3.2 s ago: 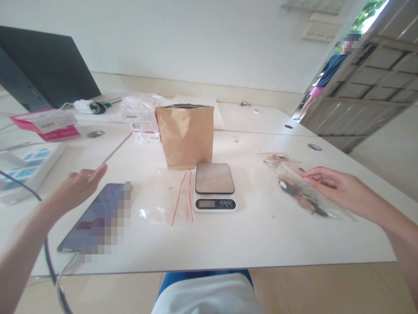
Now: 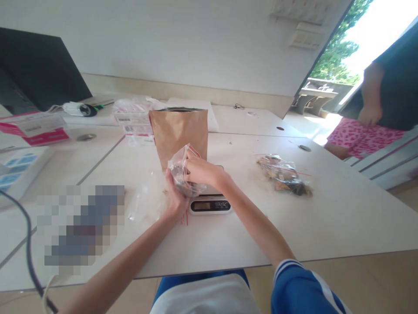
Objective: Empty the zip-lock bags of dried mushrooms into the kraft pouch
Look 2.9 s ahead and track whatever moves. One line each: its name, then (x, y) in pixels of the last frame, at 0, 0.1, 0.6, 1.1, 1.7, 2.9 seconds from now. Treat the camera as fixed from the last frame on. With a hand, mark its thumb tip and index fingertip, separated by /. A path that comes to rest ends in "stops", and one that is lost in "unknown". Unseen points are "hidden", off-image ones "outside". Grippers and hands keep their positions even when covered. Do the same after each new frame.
handful of dried mushrooms: hidden hidden hidden (190, 173) (187, 160) (176, 96)
left hand: (168, 169)/(185, 164) (170, 169)/(186, 164) (171, 168)/(188, 163) (173, 168)/(186, 162) (173, 168)/(187, 167) (175, 174)/(187, 168)

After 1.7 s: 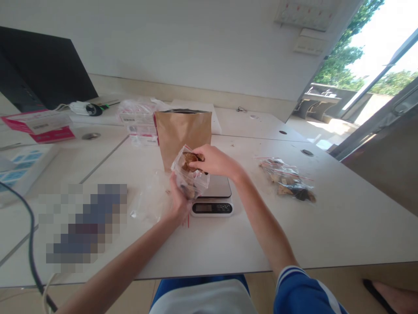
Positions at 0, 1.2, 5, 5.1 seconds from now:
handful of dried mushrooms: (191, 161) (181, 97) hidden hidden
handful of dried mushrooms: hidden hidden (187, 168) (185, 158)
right hand: (191, 165)/(198, 169) (183, 101)/(176, 95) (187, 172)/(187, 165) (185, 160)/(188, 152)

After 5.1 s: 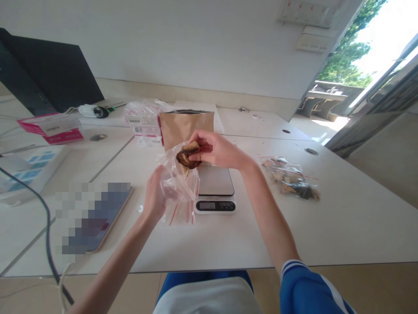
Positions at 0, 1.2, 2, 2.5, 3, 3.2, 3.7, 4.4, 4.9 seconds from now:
clear zip-lock bag with red seal: hidden (172, 183) (181, 185) (184, 182) (174, 186) (173, 190) stops
handful of dried mushrooms: (189, 157) (192, 106) hidden hidden hidden hidden hidden hidden hidden
small black dried mushroom piece: hidden (249, 210) (249, 210) (249, 210) (249, 210) (249, 210) (244, 197) (195, 109) hidden
right hand: (189, 158)/(192, 151) (193, 111)/(189, 108) (172, 151)/(184, 151) (194, 147)/(195, 143) (200, 205)/(199, 198) (244, 210)/(240, 209) (246, 200)/(245, 204) (187, 108)/(189, 115) (276, 159)/(271, 159)

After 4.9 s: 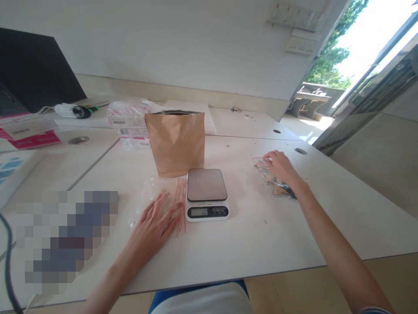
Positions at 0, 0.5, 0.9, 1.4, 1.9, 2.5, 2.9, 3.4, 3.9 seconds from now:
clear zip-lock bag with red seal: (284, 186) (295, 192) (236, 215) (204, 216) (209, 237) (198, 192) (195, 179) (192, 183) (186, 180)
left hand: (173, 219)/(181, 204) (173, 216)/(174, 207) (217, 237)/(222, 240) (208, 227)/(220, 225) (212, 216)/(210, 235) (170, 173)/(188, 172) (172, 162)/(195, 157) (165, 167)/(185, 163) (168, 166)/(185, 160)
right hand: (267, 161)/(263, 161) (298, 180)/(303, 184) (248, 207)/(256, 214) (209, 241)/(218, 246) (214, 221)/(227, 226) (219, 149)/(230, 163) (215, 148)/(222, 152) (189, 169)/(186, 166) (183, 178)/(176, 159)

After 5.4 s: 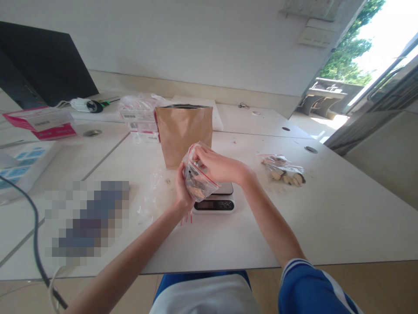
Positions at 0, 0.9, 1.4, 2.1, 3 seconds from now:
clear zip-lock bag with red seal: (199, 176) (198, 176) (198, 171) (197, 171) (191, 167)
handful of dried mushrooms: hidden (200, 165) (214, 102) (204, 94) (204, 94)
left hand: (185, 162)/(194, 162) (185, 163)/(194, 163) (185, 166)/(198, 157) (183, 168)/(196, 158) (179, 163)/(192, 152)
right hand: (198, 173)/(196, 166) (197, 172)/(195, 175) (211, 102)/(210, 95) (197, 92)/(197, 89) (201, 87)/(200, 85)

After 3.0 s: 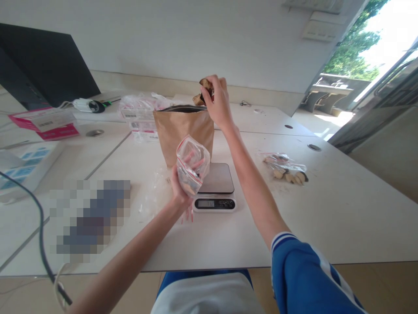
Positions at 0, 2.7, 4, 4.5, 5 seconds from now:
clear zip-lock bag with red seal: (192, 166) (187, 168) (184, 169) (181, 170) (185, 170)
handful of dried mushrooms: hidden (189, 179) (191, 160) (188, 167) (190, 143)
left hand: (179, 162)/(192, 151) (174, 159)/(188, 162) (175, 159)/(185, 158) unknown
right hand: (201, 85)/(200, 82) (190, 188)/(190, 188) (190, 169)/(183, 165) (192, 175)/(185, 174) (187, 146)/(190, 139)

